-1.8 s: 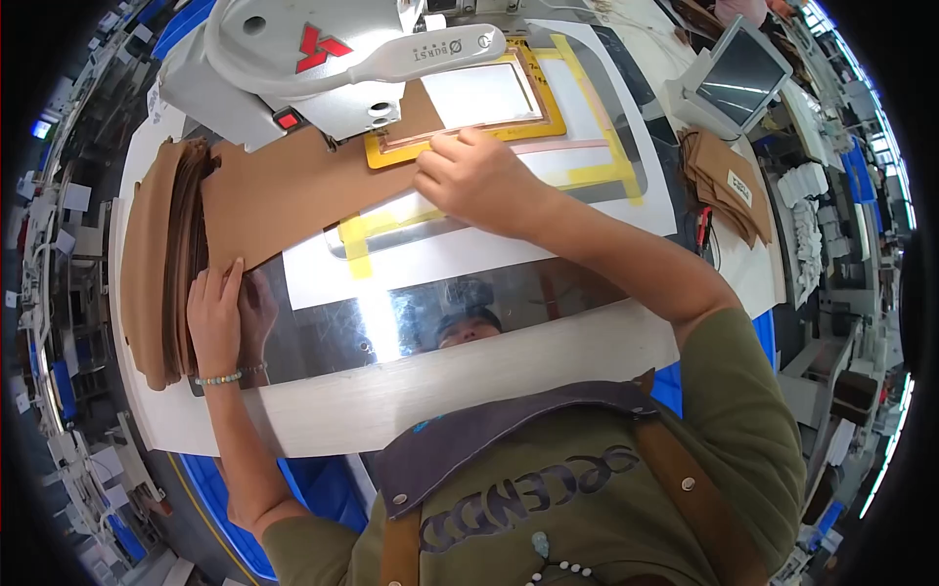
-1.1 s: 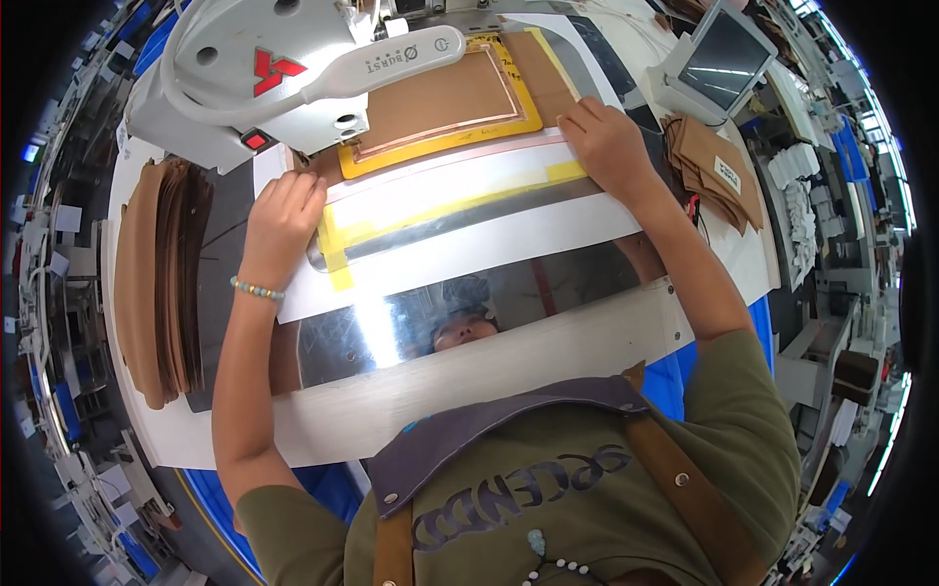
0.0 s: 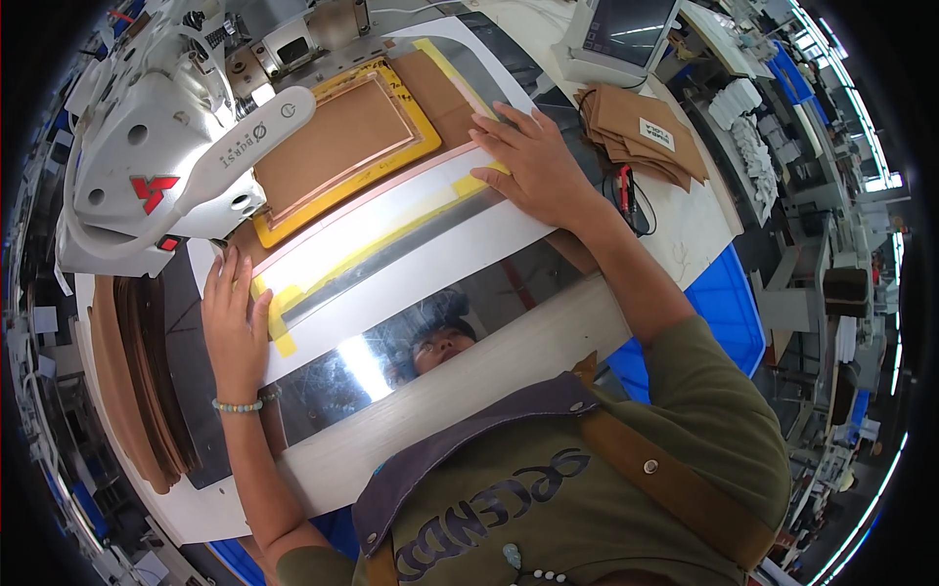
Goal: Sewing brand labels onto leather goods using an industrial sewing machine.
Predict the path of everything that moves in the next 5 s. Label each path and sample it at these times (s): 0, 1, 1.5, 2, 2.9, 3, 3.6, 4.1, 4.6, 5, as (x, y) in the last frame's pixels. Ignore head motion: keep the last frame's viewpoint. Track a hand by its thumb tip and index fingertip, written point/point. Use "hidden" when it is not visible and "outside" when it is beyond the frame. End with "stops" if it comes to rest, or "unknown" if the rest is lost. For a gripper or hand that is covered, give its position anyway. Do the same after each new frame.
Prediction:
large brown fabric panel: (340, 144) (319, 155) (444, 94) stops
small brown pocket piece with white label: (646, 127) (646, 127) (646, 127) (634, 125) (314, 158) (315, 157) (313, 155) (313, 159) (335, 134) (338, 132)
left hand: (261, 293)/(244, 257) (267, 298)/(246, 257) (257, 301)/(239, 262) (243, 299)/(234, 260) (232, 274)/(216, 242) (237, 264)/(226, 233) (257, 214)/(265, 182) (255, 201)/(263, 170) (238, 209)/(245, 183) (252, 201)/(258, 177)
right hand: (477, 175)/(476, 132) (483, 173)/(476, 127) (474, 179)/(469, 131) (649, 134)/(656, 131) (323, 148)/(321, 148) (327, 149)/(321, 150) (325, 153)/(312, 155) (323, 155)/(308, 158) (309, 201)/(286, 215) (313, 201)/(282, 219)

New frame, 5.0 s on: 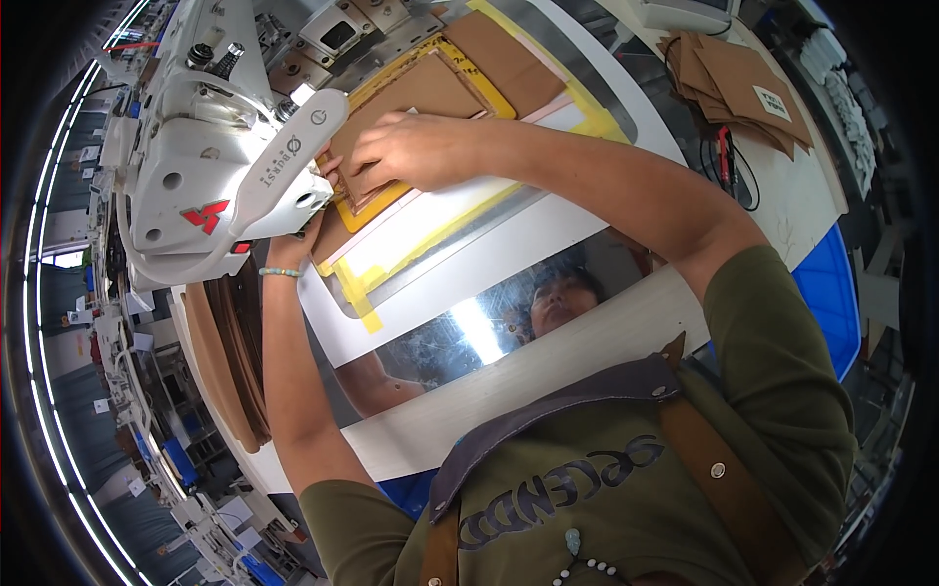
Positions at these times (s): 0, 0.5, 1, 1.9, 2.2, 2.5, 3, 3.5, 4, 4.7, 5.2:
small brown pocket piece with white label: (408, 105) (408, 103) (403, 99) (412, 181) (428, 194) (428, 202) (441, 174) (441, 179) (435, 181) (400, 193) (362, 234)
left hand: (330, 183)/(334, 160) (330, 183)/(337, 156) (327, 191)/(325, 164) (312, 211)/(310, 196) (317, 248)/(318, 231) (329, 264)/(333, 245) (409, 236)/(401, 193) (417, 235)/(398, 191) (417, 233)/(395, 192) (436, 229)/(417, 187) (416, 225)/(405, 191)
right hand: (392, 178)/(362, 198) (390, 178)/(363, 197) (391, 176)/(365, 192) (384, 178)/(364, 188) (392, 194)/(377, 203) (399, 202)/(384, 209) (513, 150)/(485, 134) (520, 141)/(481, 121) (515, 143)/(477, 119) (479, 162)/(456, 148) (442, 183)/(432, 175)

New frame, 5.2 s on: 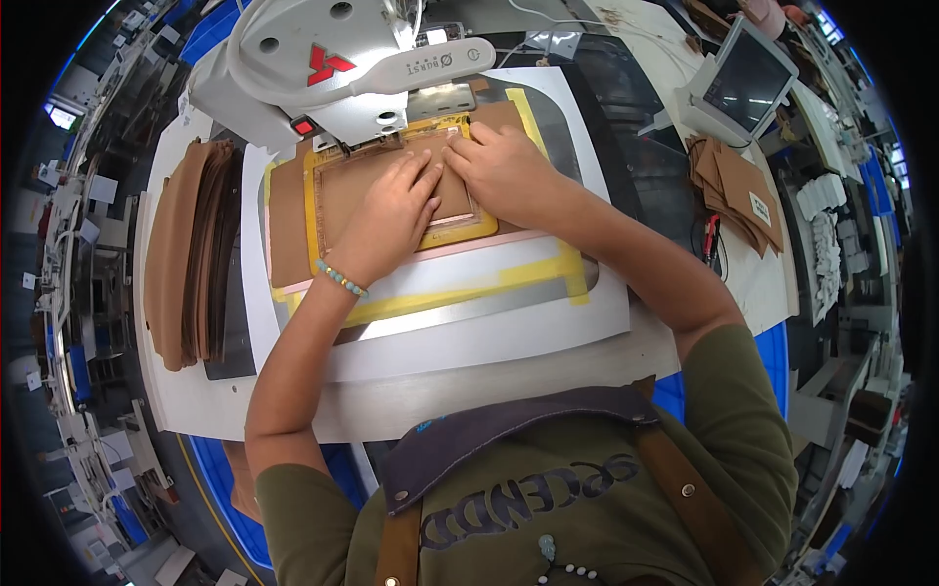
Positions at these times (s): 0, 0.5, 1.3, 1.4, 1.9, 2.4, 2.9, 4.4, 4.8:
small brown pocket piece with white label: (381, 188) (339, 202) (331, 196) (331, 194) (331, 193) (326, 182) (318, 159) (347, 149) (347, 149)
left hand: (434, 200)/(438, 167) (404, 198)/(408, 167) (373, 252)/(387, 214) (387, 258)/(399, 217) (379, 256)/(397, 214) (383, 248)/(400, 201) (384, 213)/(395, 169) (261, 192)/(258, 170) (318, 163)/(314, 151)
right hand: (469, 176)/(464, 165) (465, 197)/(446, 166) (433, 185)/(397, 170) (434, 187)/(396, 170) (439, 235)/(413, 225) (432, 229)/(415, 221) (426, 203)/(410, 191) (416, 232)/(387, 216) (459, 225)/(445, 212)

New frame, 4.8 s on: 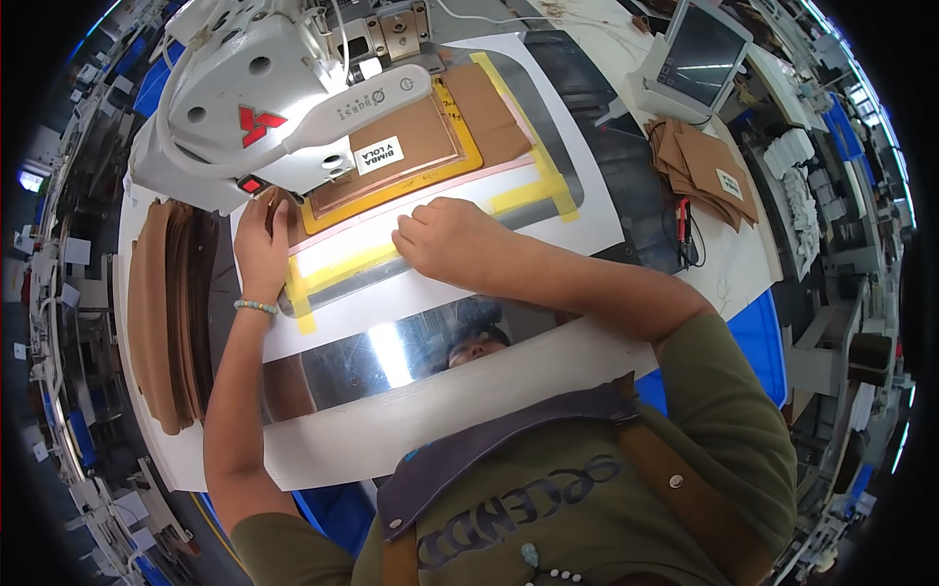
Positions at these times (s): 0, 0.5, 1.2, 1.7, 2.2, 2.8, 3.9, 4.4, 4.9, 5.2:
large brown fabric panel: (484, 120) (428, 135) (319, 188) (237, 527) (258, 522) stops
small brown pocket piece with white label: (379, 144) (414, 134) (305, 186) (245, 503) (300, 542) hidden hidden hidden hidden hidden
translucent white strip: hidden hidden hidden hidden hidden hidden (413, 247) (397, 222) (406, 174) (470, 120)
translucent white strip: hidden hidden hidden hidden hidden hidden hidden (374, 244) (424, 239) (466, 228)
left hand: (281, 206)/(276, 194) (301, 194)/(296, 196) (218, 232)/(201, 202) (240, 566)/(212, 566) (308, 583)/outside (245, 509)/(234, 512) (389, 241)/(366, 222) (388, 244)/(372, 252) (390, 244)/(377, 240) (355, 232)/(340, 210)
right hand: (430, 249)/(413, 239) (442, 222)/(437, 216) (429, 229)/(423, 220) (431, 206)/(434, 193) (443, 198)/(437, 178) (464, 219)/(442, 202) (408, 232)/(403, 211) (402, 228)/(400, 213) (409, 184)/(403, 182) (427, 104)/(416, 100)

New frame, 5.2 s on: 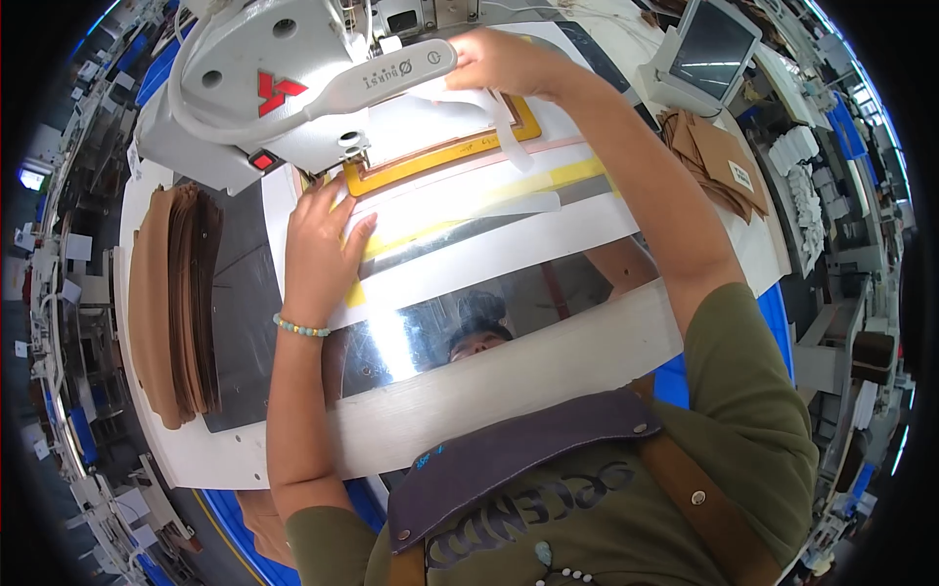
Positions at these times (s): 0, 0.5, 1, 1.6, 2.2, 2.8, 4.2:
translucent white strip: (487, 105) (384, 164) (382, 167) (442, 135) (437, 136) (438, 135) hidden
left hand: (368, 217)/(352, 195) (383, 232)/(355, 186) (383, 230)/(356, 184) (377, 224)/(353, 182) (377, 222)/(353, 181) (378, 219)/(356, 181) (175, 273)/(167, 266)
right hand: (444, 88)/(432, 84) (393, 153)/(388, 150) (381, 161)/(378, 162) (492, 113)/(488, 110) (504, 119)/(494, 117) (476, 75)/(469, 80) (491, 113)/(473, 116)

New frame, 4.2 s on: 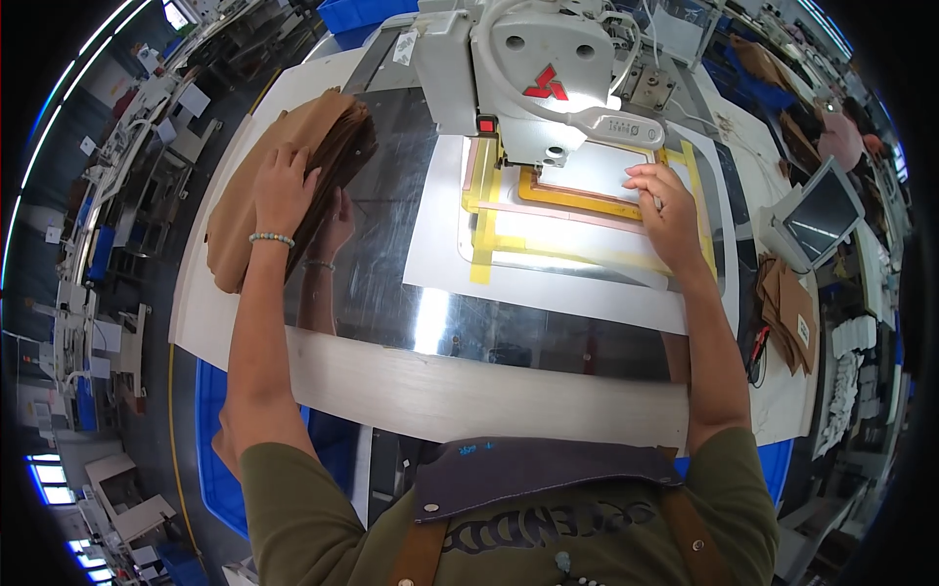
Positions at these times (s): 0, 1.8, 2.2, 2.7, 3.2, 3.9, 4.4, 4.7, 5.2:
large brown fabric panel: (267, 183) (502, 184) (602, 168) (602, 172) (602, 173) (591, 167) (592, 174) stops
small brown pocket piece with white label: (795, 315) (795, 315) (795, 315) (795, 315) (795, 315) (795, 315) (795, 315) (795, 315) (789, 249)
left hand: (307, 167)/(303, 156) (374, 237)/(391, 219) (472, 206)/(496, 190) (473, 221)/(476, 188) (471, 215)/(475, 177) (477, 223)/(480, 188) (457, 215)/(467, 187) stops
right hand: (646, 192)/(632, 187) (609, 234)/(611, 235) (692, 246)/(690, 233) (675, 262)/(685, 230) (680, 259)/(691, 227) (685, 261)/(687, 231) (686, 256)/(694, 228) (804, 300)/(807, 297) (784, 248)/(786, 244)

